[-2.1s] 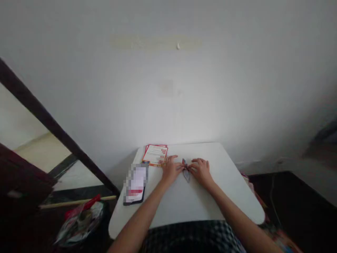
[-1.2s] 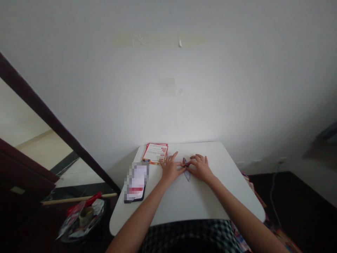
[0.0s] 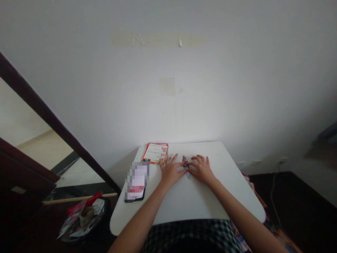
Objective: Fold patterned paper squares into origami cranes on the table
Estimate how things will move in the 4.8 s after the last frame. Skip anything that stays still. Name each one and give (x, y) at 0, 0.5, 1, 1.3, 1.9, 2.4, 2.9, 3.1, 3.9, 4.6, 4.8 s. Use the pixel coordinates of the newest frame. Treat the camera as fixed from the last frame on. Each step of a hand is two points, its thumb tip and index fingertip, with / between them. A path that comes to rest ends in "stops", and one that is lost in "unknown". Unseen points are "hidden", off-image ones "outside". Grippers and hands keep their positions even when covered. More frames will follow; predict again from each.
left hand: (186, 171)/(185, 164) (186, 171)/(186, 164) (186, 174)/(185, 165) (187, 175)/(185, 164) (188, 179)/(185, 164) (187, 177)/(186, 167) (186, 174)/(185, 168) (186, 175)/(186, 168) (186, 170)/(186, 169) stops
right hand: (189, 170)/(187, 164) (189, 170)/(187, 165) (189, 175)/(187, 165) (189, 178)/(186, 165) (193, 172)/(187, 165) (192, 171)/(187, 167) (192, 171)/(187, 168) (192, 170)/(188, 169) (191, 167)/(190, 168) stops

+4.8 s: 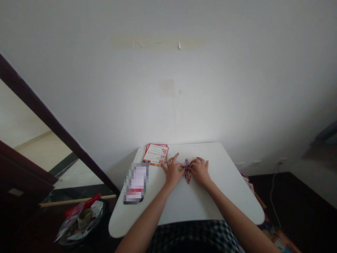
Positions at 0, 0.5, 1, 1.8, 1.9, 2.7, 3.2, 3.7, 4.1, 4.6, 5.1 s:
right hand: (189, 168)/(188, 169) (190, 167)/(189, 169) (190, 167)/(190, 168) (189, 168)/(190, 168) (189, 168)/(190, 169) (189, 167)/(190, 164) (189, 168)/(189, 167) (189, 168)/(189, 164) (188, 168)/(189, 165) (188, 168)/(188, 163) (188, 168)/(187, 161)

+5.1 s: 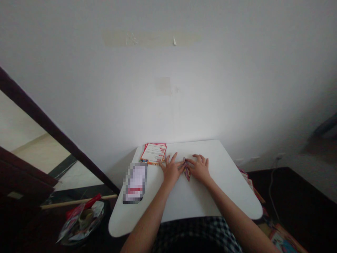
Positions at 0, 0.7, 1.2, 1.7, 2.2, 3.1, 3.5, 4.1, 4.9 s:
folded patterned origami paper: (187, 170) (187, 169) (187, 170) (188, 170) (186, 167) (190, 160) (187, 162) (187, 169) (187, 169)
left hand: (185, 167)/(185, 162) (185, 166)/(185, 160) (185, 166)/(185, 159) (185, 167)/(183, 159) (183, 166)/(182, 161) (180, 164)/(179, 157) (181, 165)/(181, 160) (183, 165)/(183, 164) (183, 168)/(183, 166)
right hand: (187, 166)/(186, 160) (188, 166)/(187, 161) (188, 166)/(189, 162) (189, 165)/(190, 163) (189, 166)/(188, 165) (193, 162)/(192, 162) (190, 164)/(189, 164) (188, 166)/(187, 166) (189, 167)/(185, 167)

